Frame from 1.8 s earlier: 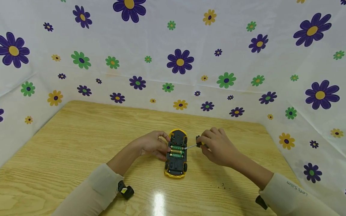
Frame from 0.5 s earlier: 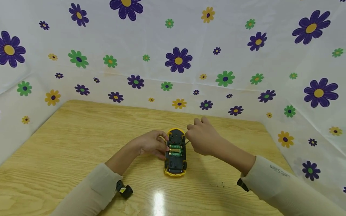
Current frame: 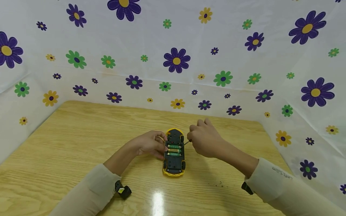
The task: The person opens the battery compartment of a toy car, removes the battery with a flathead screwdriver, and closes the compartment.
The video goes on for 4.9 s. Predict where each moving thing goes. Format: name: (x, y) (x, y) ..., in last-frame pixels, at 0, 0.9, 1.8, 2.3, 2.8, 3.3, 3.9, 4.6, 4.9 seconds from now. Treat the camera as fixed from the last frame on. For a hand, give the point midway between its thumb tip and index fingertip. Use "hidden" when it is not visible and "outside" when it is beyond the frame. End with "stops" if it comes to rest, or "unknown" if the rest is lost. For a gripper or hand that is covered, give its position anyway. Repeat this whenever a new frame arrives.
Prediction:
yellow-handled flathead screwdriver: (190, 141) (195, 144) (196, 145) (196, 145) (192, 145) (188, 145) (195, 145) (197, 148) (198, 147)
right hand: (192, 139) (194, 143) (195, 144) (197, 145) (194, 143) (192, 143) (196, 144) (198, 148) (198, 147)

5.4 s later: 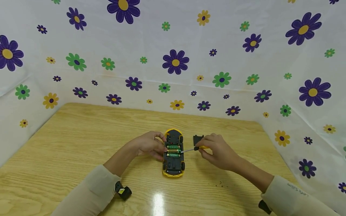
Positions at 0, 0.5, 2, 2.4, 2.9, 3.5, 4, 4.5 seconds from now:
yellow-handled flathead screwdriver: (197, 148) (194, 150) (190, 148) (193, 150) (194, 150) (195, 151) (196, 152) (200, 151)

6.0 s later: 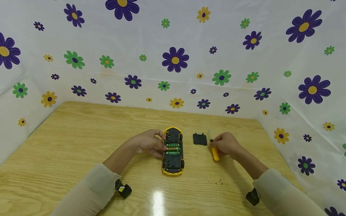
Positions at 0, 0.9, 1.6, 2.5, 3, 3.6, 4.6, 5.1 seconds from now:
yellow-handled flathead screwdriver: (213, 148) (213, 149) (214, 158) stops
right hand: (211, 144) (211, 143) (201, 135) (180, 140) (178, 142) (177, 142) (176, 144) (174, 146)

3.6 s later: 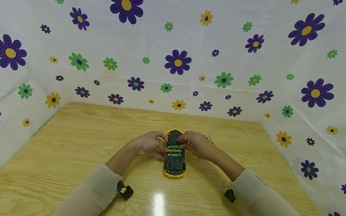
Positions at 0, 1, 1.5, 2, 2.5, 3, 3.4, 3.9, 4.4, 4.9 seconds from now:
green AA battery: (174, 147) (174, 147) (173, 147) (176, 146) (185, 144) (199, 145) (201, 146) (200, 148) (200, 147) hidden
right hand: (179, 144) (178, 145) (175, 148) (178, 144) (187, 144) (200, 146) (202, 147) (203, 148) (202, 146) (191, 142)

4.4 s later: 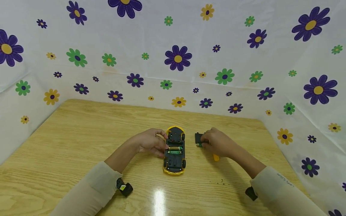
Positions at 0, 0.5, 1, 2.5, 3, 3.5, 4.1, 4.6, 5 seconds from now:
gold AA battery: (175, 148) (175, 148) (175, 148) (173, 148) (175, 148) (182, 147) (194, 147) (198, 148) (199, 149)
right hand: (202, 143) (191, 140) (180, 146) (174, 149) (176, 147) (183, 146) (194, 146) (199, 147) (200, 149)

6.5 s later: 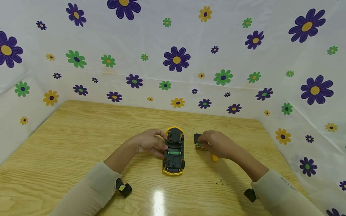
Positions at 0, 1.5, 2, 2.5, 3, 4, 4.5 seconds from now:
green AA battery: (174, 152) (174, 152) (172, 152) (172, 152) (173, 151) (192, 150) (199, 152)
right hand: (200, 143) (175, 151) (172, 154) (173, 153) (175, 151) (192, 150) (199, 152)

